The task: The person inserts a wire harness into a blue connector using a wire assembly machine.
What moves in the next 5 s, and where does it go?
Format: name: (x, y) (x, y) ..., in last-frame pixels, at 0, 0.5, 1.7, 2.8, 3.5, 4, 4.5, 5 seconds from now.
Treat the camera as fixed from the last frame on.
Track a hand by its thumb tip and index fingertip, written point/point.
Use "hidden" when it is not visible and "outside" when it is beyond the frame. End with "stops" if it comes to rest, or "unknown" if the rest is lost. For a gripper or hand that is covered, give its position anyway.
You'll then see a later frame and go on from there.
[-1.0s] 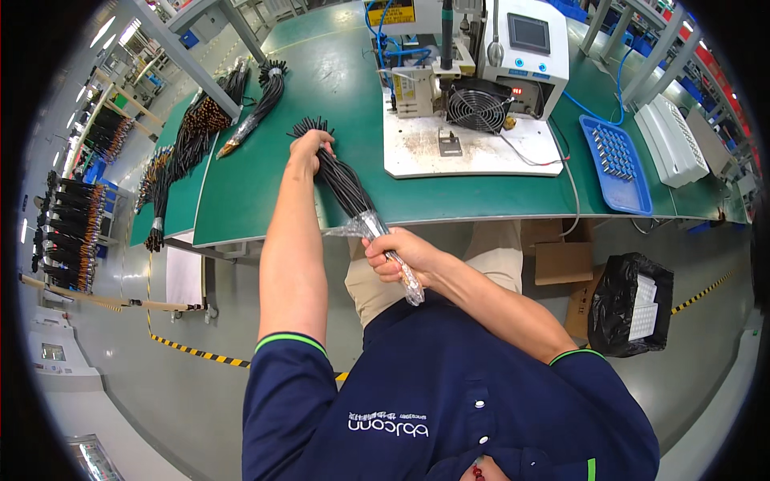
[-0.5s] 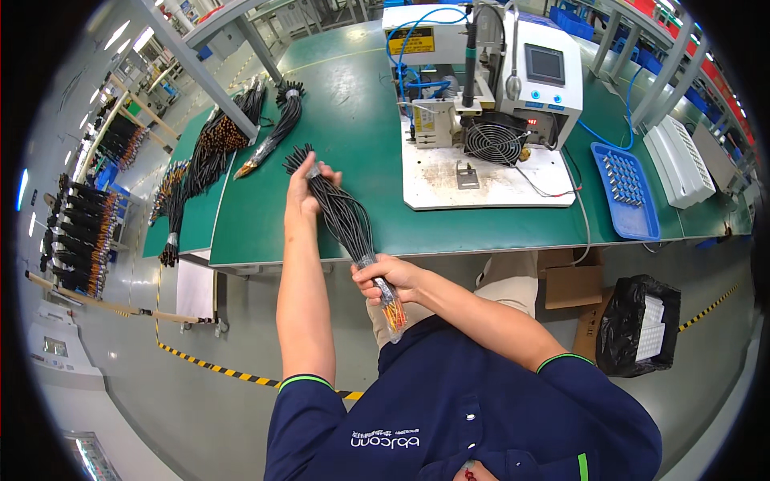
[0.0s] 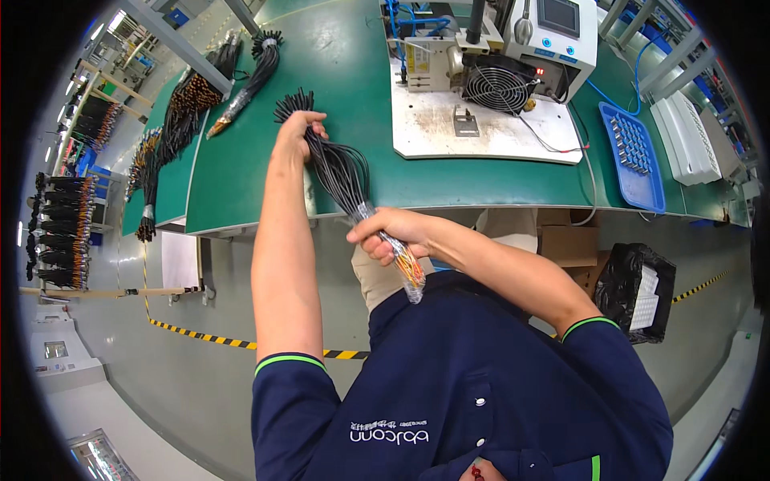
bundle of black cables with orange wire ends: (343, 178) (334, 187) (328, 148) (214, 193) (230, 243) (246, 293) (197, 284) (223, 236)
clear plastic sleeve: (397, 255) (495, 286) hidden hidden hidden hidden hidden hidden
left hand: (322, 115)/(309, 120) (318, 105)/(306, 111) (335, 98)/(323, 85) (206, 117)/(190, 116) (203, 192)/(191, 172) (212, 278)/(211, 282) (203, 269)/(175, 235) (229, 235)/(213, 196)
right hand: (347, 245)/(369, 242) (472, 236)/(468, 250) (420, 273)/(421, 153) (278, 204)/(283, 191) (266, 273)/(253, 246) (312, 304)/(297, 300) (290, 301)/(274, 255) (271, 292)/(243, 243)

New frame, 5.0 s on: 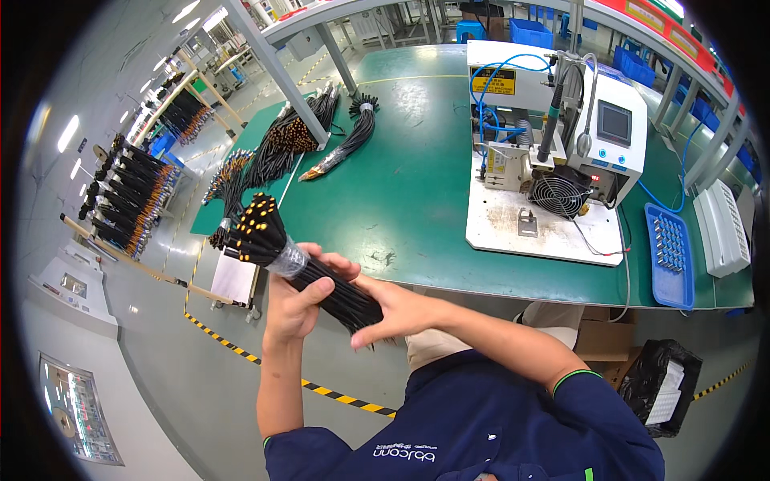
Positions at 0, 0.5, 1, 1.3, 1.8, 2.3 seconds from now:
bundle of black cables with orange wire ends: (319, 283) (327, 267) (360, 258) (394, 242) (445, 248) (440, 243)
left hand: (327, 284)/(317, 249) (335, 254)/(330, 226) (343, 236)/(344, 214) (372, 177)/(378, 180) (464, 214)/(444, 183) (431, 192)/(417, 174)
right hand: (348, 336)/(331, 292) (343, 326)/(338, 313) (370, 289)/(362, 283) (391, 311)/(385, 304) (440, 315)/(439, 326) (454, 320)/(447, 312)

